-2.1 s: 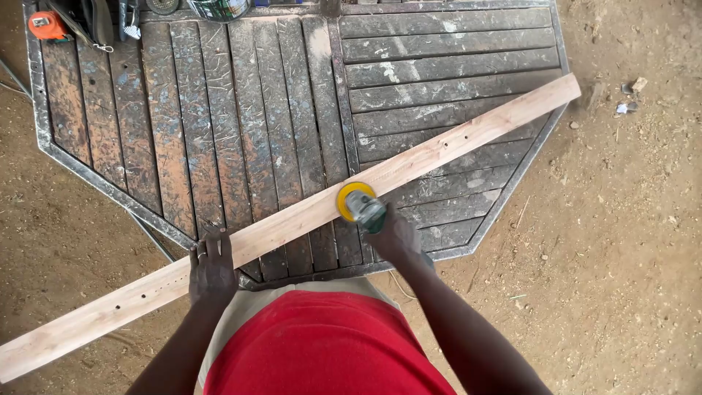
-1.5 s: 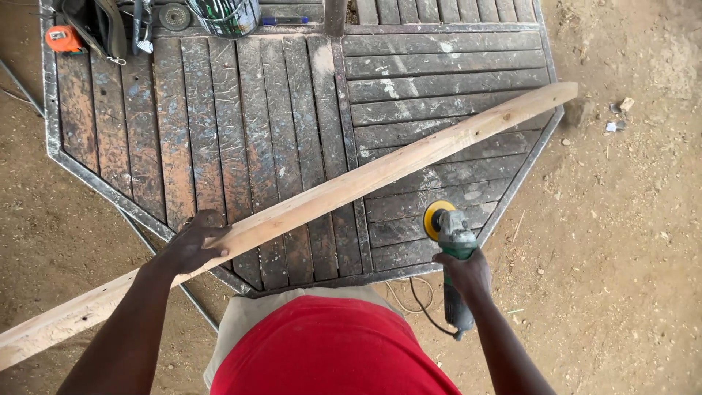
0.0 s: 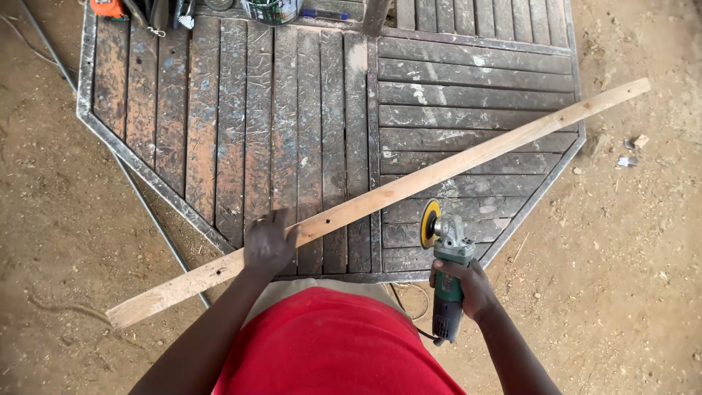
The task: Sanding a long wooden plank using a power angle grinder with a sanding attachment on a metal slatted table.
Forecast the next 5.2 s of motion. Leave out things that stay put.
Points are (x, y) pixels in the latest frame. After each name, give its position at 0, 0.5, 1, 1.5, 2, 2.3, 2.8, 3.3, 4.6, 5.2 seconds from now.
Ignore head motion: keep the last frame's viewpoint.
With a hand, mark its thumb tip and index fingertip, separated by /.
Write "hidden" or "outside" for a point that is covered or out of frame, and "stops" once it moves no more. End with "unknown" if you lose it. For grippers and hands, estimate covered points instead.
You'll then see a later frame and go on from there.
long wooden plank: (395, 191) (411, 187) (398, 194) (339, 220) (330, 220) (325, 221) (321, 222) (303, 228) (295, 229) (306, 224)
green angle grinder with yellow sanding disc: (451, 263) (399, 242) (379, 252) (325, 285) (280, 285) (196, 320) (202, 304) (144, 329) (92, 333) (175, 312)
left hand: (299, 228)/(287, 215) (160, 280)/(129, 284) (138, 289)/(113, 295) (117, 300)/(119, 304) (115, 306)/(124, 310) (121, 304)/(123, 310) (123, 304)/(125, 308) (117, 295)/(126, 300) (62, 286)/(131, 294) (69, 283)/(125, 296)
right hand: (436, 267)/(435, 261) (371, 252)/(398, 237) (357, 253)/(367, 246) (299, 298)/(324, 275) (257, 304)/(295, 281) (178, 353)/(215, 312) (174, 336)/(218, 298) (127, 359)/(166, 318) (79, 366)/(116, 323) (153, 341)/(197, 302)

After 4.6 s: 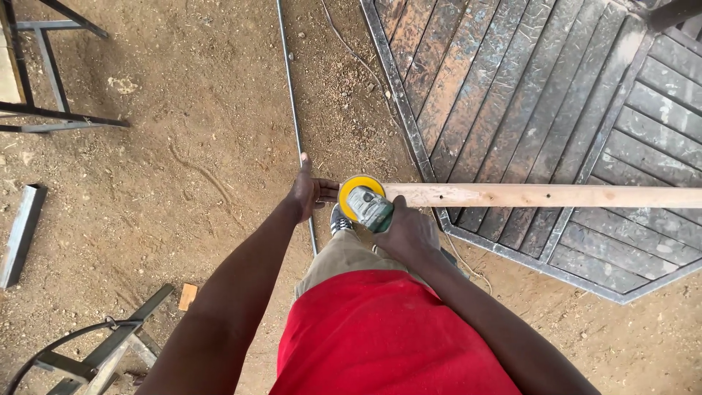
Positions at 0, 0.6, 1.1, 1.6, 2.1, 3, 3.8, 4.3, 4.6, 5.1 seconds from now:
long wooden plank: (554, 195) (572, 196) (596, 199) (610, 198) (621, 199) (616, 197) (609, 195) (613, 198) (608, 197) (605, 197)
green angle grinder with yellow sanding disc: (376, 214) (437, 225) (440, 230) (514, 231) (607, 242) (608, 227) (519, 223) (598, 229) (484, 223) (531, 221)
left hand: (300, 157)/(340, 186) (312, 156)/(340, 187) (355, 178)/(347, 194) (364, 179)/(350, 192) (363, 177)/(347, 187) (349, 170)/(337, 180) stops
right hand: (367, 237)/(391, 213) (421, 242)/(451, 224) (421, 251)/(451, 233) (487, 239)/(520, 232) (589, 234)/(615, 244) (585, 227)/(610, 232) (502, 237)/(527, 228) (572, 234)/(603, 235) (472, 240)/(498, 223) (509, 232)/(539, 223)

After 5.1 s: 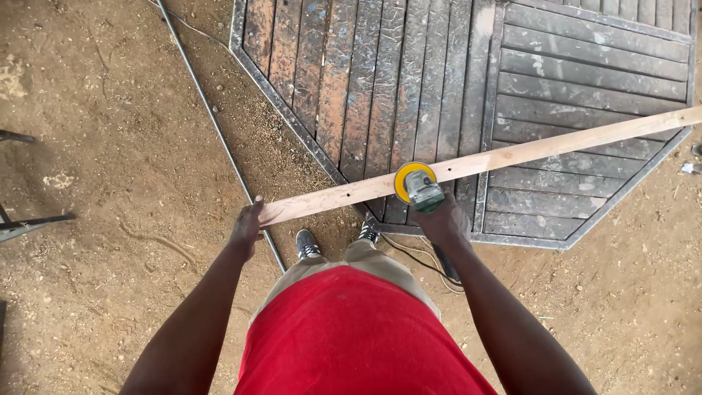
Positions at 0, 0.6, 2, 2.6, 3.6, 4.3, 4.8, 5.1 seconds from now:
long wooden plank: (496, 158) (487, 161) (478, 163) (481, 163) (479, 163) (493, 160) stops
green angle grinder with yellow sanding disc: (428, 200) (406, 201) (374, 220) (362, 220) (303, 235) (361, 216) (435, 203) (435, 200)
right hand: (410, 216)/(439, 199) (380, 213)/(419, 201) (351, 237)/(383, 220) (343, 238)/(377, 221) (296, 255)/(321, 231) (345, 236)/(377, 219) (413, 214)/(442, 201) (408, 212)/(440, 205)

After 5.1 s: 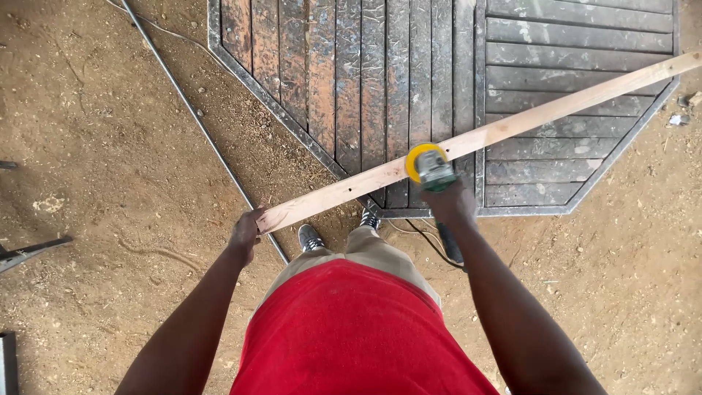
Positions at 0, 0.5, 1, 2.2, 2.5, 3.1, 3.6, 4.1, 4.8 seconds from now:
long wooden plank: (495, 132) (497, 130) (503, 131) (503, 130) (496, 134) (502, 131) (492, 135) (470, 145) (445, 159)
green angle grinder with yellow sanding disc: (438, 181) (417, 191) (462, 179) (391, 209) (486, 168) (408, 195) (490, 165) (352, 214) (310, 244)
left hand: (267, 207)/(267, 215) (265, 207)/(265, 217) (268, 211)/(265, 221) (267, 214)/(266, 222) (265, 216)/(262, 224) (265, 216)/(262, 224) (265, 213)/(263, 222) (263, 215)/(268, 223) (229, 213)/(265, 226)
right hand: (413, 196)/(443, 185) (400, 211)/(427, 191) (445, 197)/(474, 185) (385, 231)/(404, 206) (466, 180)/(486, 172) (400, 214)/(420, 191) (475, 182)/(500, 166) (342, 238)/(365, 207) (305, 268)/(326, 234)

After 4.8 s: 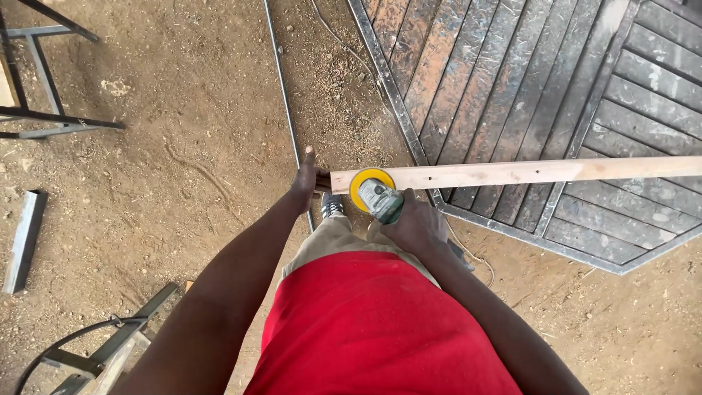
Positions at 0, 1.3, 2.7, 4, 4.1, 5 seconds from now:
long wooden plank: (546, 171) (540, 164) (569, 158) (584, 160) (585, 160) (595, 161)
green angle grinder with yellow sanding disc: (386, 205) (384, 200) (469, 194) (480, 199) (479, 199) (515, 193)
left hand: (308, 149)/(332, 176) (301, 137)/(331, 169) (340, 148)/(334, 170) (340, 155)/(336, 166) stops
right hand: (375, 227)/(402, 202) (371, 224)/(399, 199) (446, 207)/(480, 195) (455, 202)/(487, 200) (455, 204)/(490, 201) (492, 198)/(520, 201)

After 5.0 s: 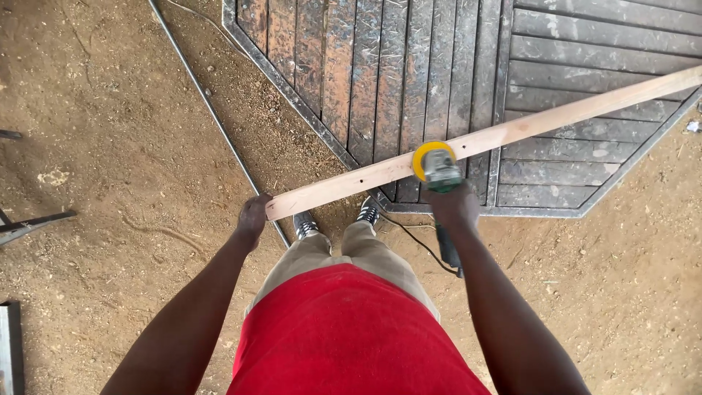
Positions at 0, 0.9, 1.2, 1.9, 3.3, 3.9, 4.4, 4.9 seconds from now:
long wooden plank: (508, 133) (519, 130) (518, 131) (518, 131) (527, 128) (521, 129) stops
green angle grinder with yellow sanding disc: (444, 184) (501, 180) (425, 194) (424, 191) (485, 167) (518, 157) (570, 141) (478, 166)
left hand: (276, 198)/(278, 208) (275, 193)/(274, 201) (271, 192)/(270, 200) (270, 190)/(271, 198) (280, 189)/(268, 201) stops
right hand: (423, 196)/(452, 190) (480, 185)/(509, 180) (406, 208)/(434, 192) (403, 210)/(434, 192) (475, 184)/(492, 168) (500, 177)/(526, 163) (547, 155)/(573, 148) (476, 182)/(492, 158)

